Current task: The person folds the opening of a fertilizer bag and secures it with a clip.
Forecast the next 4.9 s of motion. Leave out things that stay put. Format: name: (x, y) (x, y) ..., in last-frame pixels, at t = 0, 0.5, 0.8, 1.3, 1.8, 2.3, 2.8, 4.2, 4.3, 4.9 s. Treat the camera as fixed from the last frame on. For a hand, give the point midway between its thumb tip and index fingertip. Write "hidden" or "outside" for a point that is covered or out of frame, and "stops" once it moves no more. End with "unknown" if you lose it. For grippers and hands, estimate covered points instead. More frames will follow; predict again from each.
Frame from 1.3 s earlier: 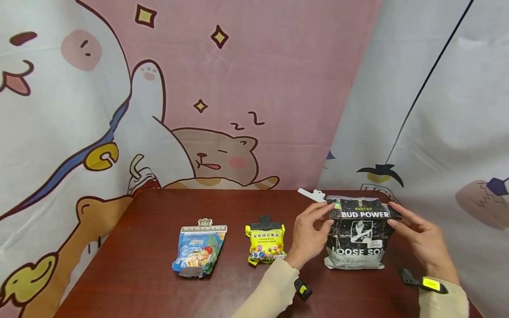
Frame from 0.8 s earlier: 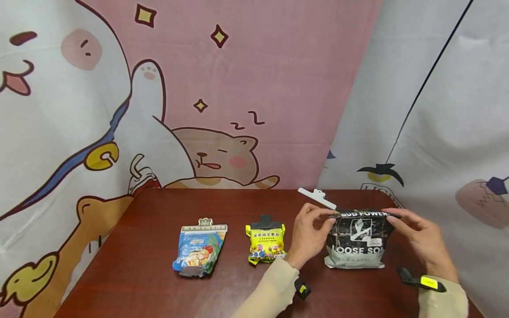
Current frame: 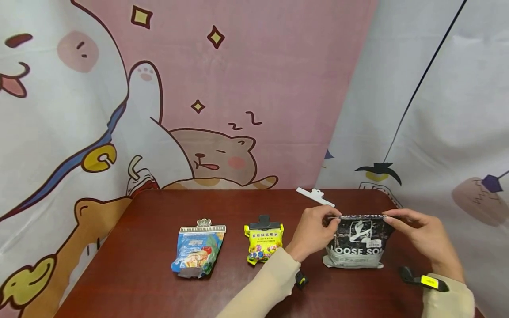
left hand: (347, 219) (367, 219) (366, 221) (366, 222) (364, 222) (357, 222) (358, 223) (349, 221) stops
right hand: (393, 217) (374, 218) (372, 219) (373, 220) (379, 220) (381, 218) (382, 218) (388, 216) stops

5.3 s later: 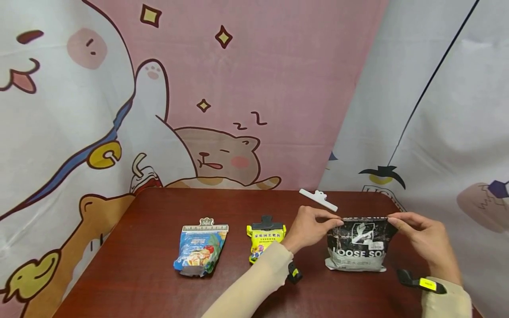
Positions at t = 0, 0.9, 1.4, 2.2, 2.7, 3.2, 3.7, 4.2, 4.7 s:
left hand: (349, 222) (342, 216) (330, 196) (333, 194) (334, 198) (332, 197) (329, 199) stops

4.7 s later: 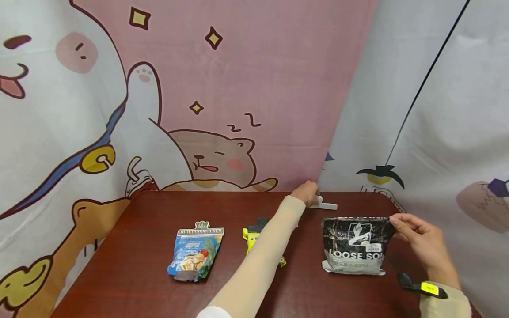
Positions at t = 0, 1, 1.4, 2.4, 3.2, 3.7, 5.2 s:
white bag clip: (320, 204) (325, 196) (325, 195) (331, 202) (337, 209) (339, 213) (363, 218)
left hand: (326, 200) (321, 190) (320, 188) (326, 197) (334, 204) (332, 206) (354, 211)

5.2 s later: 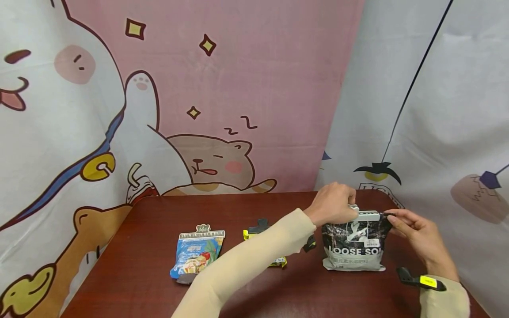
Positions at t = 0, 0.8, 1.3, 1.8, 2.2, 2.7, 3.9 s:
black and silver fertilizer bag: (355, 242) (357, 243) (357, 243) (356, 243) (354, 243) (353, 242) (346, 236)
white bag clip: (357, 215) (368, 217) (369, 217) (365, 216) (358, 214) (356, 213) (338, 206)
left hand: (350, 209) (361, 210) (364, 211) (371, 216) (350, 217) (341, 215) (323, 210)
right hand: (392, 216) (396, 216) (397, 216) (396, 217) (391, 216) (389, 215) (369, 208)

